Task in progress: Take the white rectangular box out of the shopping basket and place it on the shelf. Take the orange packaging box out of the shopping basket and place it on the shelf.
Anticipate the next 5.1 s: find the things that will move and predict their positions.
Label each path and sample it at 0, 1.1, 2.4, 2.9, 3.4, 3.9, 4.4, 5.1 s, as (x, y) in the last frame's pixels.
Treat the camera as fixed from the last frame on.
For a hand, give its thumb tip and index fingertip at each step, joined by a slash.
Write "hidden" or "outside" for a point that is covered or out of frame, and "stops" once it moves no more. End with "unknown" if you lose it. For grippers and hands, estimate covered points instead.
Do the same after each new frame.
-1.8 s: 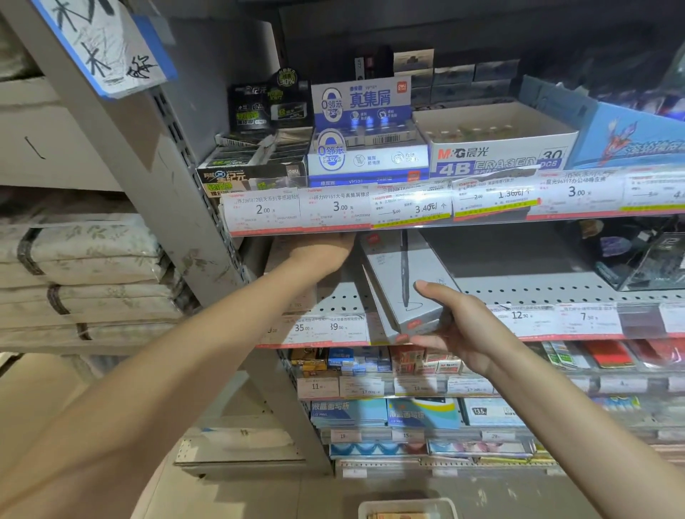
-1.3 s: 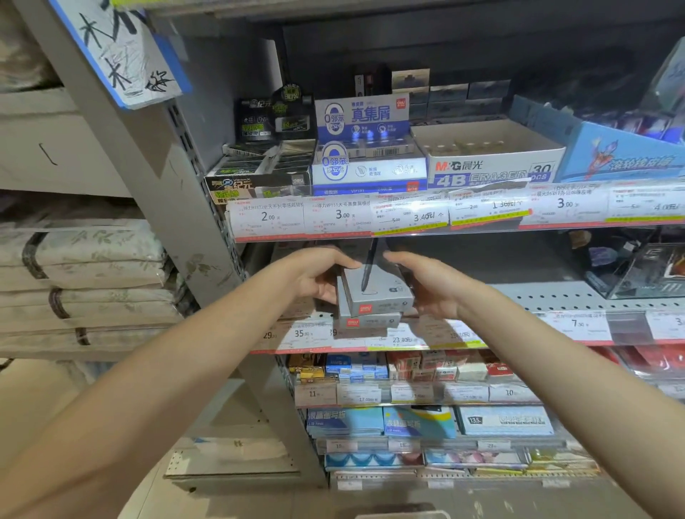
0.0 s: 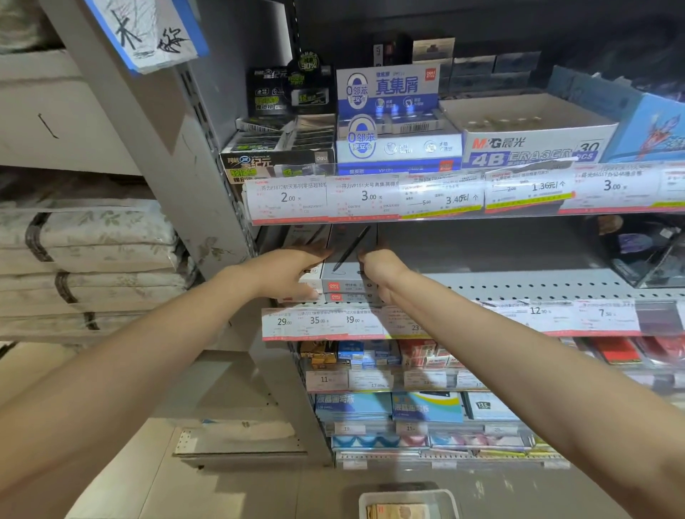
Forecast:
stack of grey pen boxes: (349, 265) (347, 252) stops
orange and cream cartoon box: hidden hidden hidden hidden hidden outside outside (429, 383)
orange and cream cartoon box: hidden outside outside outside outside outside outside (556, 425)
left hand: (322, 293)/(335, 251) (386, 345)/(375, 366) outside outside outside outside outside/(416, 494) (435, 386)/(420, 351)
right hand: (367, 259)/(367, 254) (443, 350)/(438, 351) outside outside outside outside outside/(436, 513) (518, 403)/(499, 398)

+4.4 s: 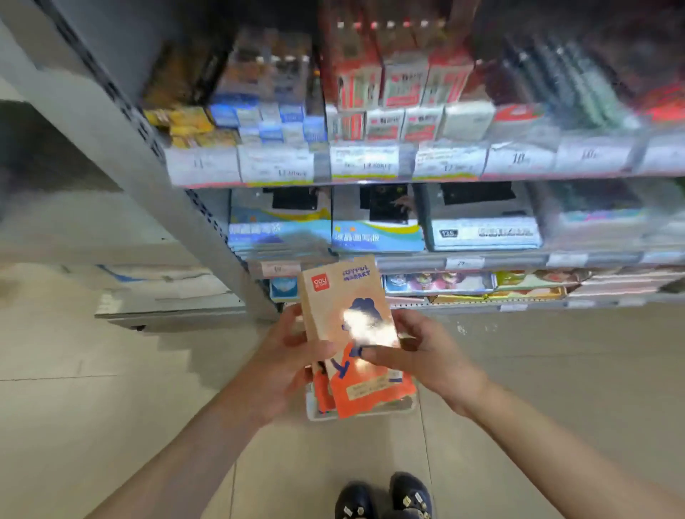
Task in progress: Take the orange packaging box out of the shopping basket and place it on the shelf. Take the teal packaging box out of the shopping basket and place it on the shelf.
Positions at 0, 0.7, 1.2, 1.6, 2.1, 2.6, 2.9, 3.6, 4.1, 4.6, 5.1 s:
orange and cream cartoon box: (319, 353) hidden outside outside outside outside outside outside outside hidden hidden
orange and cream cartoon box: (358, 334) hidden hidden hidden outside outside outside outside hidden hidden hidden

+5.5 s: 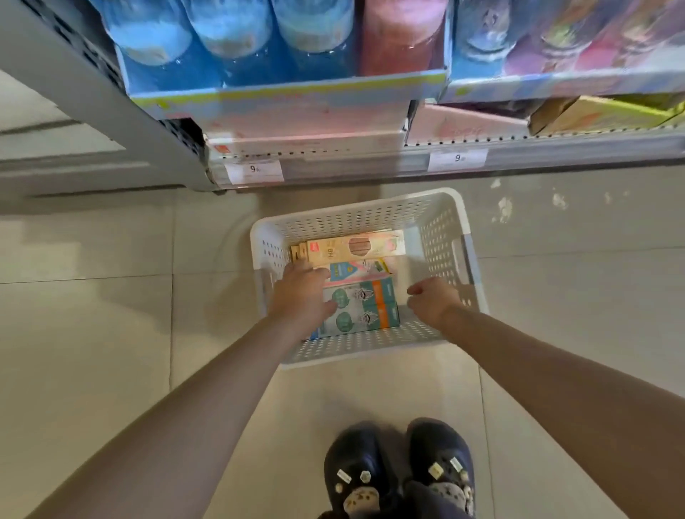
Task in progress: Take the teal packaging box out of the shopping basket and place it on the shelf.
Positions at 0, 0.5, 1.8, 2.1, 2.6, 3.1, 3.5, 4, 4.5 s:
teal box with orange stripe: (351, 294) (353, 288) (344, 299) (341, 298) (322, 252) hidden hidden hidden hidden
left hand: (337, 299)/(326, 273) (338, 307)/(326, 281) (343, 326)/(354, 295) (338, 323)/(351, 291) (339, 289)/(336, 257) unknown
right hand: (414, 299)/(407, 290) (387, 305)/(385, 301) (370, 323)/(367, 317) (362, 333)/(376, 324) (378, 307)/(383, 299) unknown

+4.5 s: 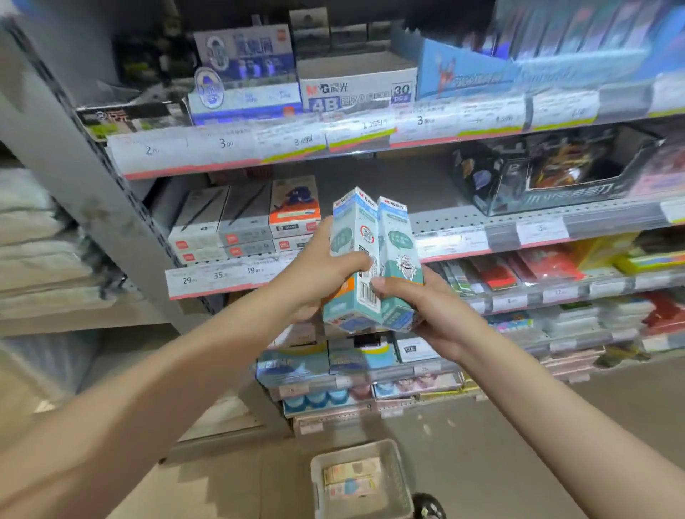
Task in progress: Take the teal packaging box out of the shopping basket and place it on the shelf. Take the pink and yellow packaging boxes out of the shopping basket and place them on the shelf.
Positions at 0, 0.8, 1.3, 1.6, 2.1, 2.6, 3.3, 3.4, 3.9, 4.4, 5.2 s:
teal box with orange stripe: (353, 260) (343, 211) (340, 206) (338, 205) (337, 205) (337, 203) hidden hidden hidden hidden hidden
teal box with orange stripe: (398, 262) (380, 196) (365, 204) (362, 204) (360, 203) (360, 200) hidden hidden hidden hidden hidden
left hand: (366, 262)/(360, 227) (357, 198)/(339, 193) (354, 237)/(350, 204) (357, 231)/(355, 200) (353, 226)/(353, 197) (335, 270)/(327, 284) (330, 452)/(327, 460) (333, 465)/(331, 466) (349, 496)/(351, 477) (344, 513)/(354, 484) (355, 500)/(358, 490)
right hand: (372, 285)/(368, 261) (366, 204)/(371, 207) (367, 223)/(355, 216) (366, 240)/(357, 208) (359, 235)/(353, 189) (384, 264)/(380, 259) (379, 451)/(378, 452) (382, 466)/(378, 465) (383, 483)/(383, 480) (375, 486)/(375, 475) (370, 496)/(374, 485)

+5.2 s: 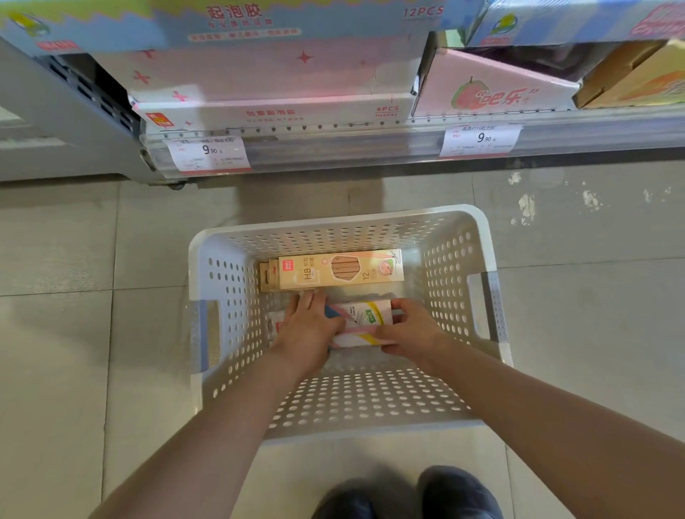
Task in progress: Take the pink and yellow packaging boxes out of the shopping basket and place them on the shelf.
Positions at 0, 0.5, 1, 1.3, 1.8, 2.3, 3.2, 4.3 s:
pink pencil boxes: (332, 324) (348, 328) (329, 423) (295, 430) (261, 375) (235, 350) (154, 375) hidden
stack of yellow HB pencil boxes: (333, 270) (333, 270) (333, 270) (333, 270) (318, 271) (283, 279) hidden hidden
white plastic basket: (347, 321) (347, 321) (347, 321) (347, 321) (347, 321) (309, 332) (313, 356) hidden
left hand: (329, 335)/(340, 316) (339, 319)/(341, 314) (343, 351)/(337, 335) (329, 364)/(323, 359) (323, 360)/(321, 359) (301, 352)/(296, 355) (301, 351)/(308, 339) unknown
right hand: (367, 335)/(377, 309) (376, 358)/(382, 322) (386, 332)/(375, 311) (381, 287)/(366, 296) (349, 269)/(362, 275) (330, 272)/(338, 264) (341, 291)/(342, 277) unknown

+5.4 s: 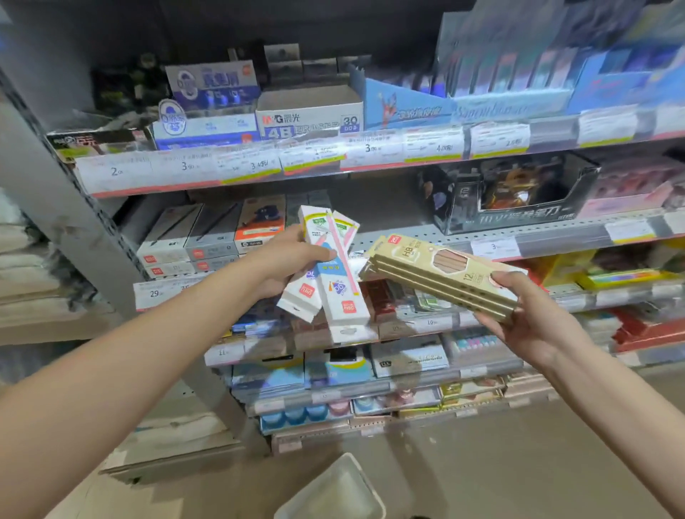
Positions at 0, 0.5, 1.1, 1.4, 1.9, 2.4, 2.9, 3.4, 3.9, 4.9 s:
pink pencil boxes: (326, 268) (370, 228) (363, 238) (359, 238) (369, 232) (368, 223) (364, 221) (353, 207) stops
stack of yellow HB pencil boxes: (444, 276) (438, 223) (438, 222) (440, 218) (434, 216) (436, 212) (436, 208) (408, 210) (409, 218) (418, 214)
left hand: (334, 255)/(333, 244) (360, 207)/(362, 212) (367, 218)/(370, 227) (358, 217)/(362, 223) (373, 218)/(364, 236) (386, 265)/(380, 220) (381, 244)/(371, 222) (414, 194)/(414, 205) (413, 205)/(411, 209) (385, 217)/(393, 224)
right hand: (487, 274)/(483, 275) (465, 220)/(459, 226) (462, 223)/(462, 231) (466, 219)/(467, 225) (461, 216)/(460, 223) (461, 213)/(461, 219) (460, 206)/(458, 215) (428, 209)/(423, 213) (396, 218)/(405, 207) (418, 216)/(427, 221)

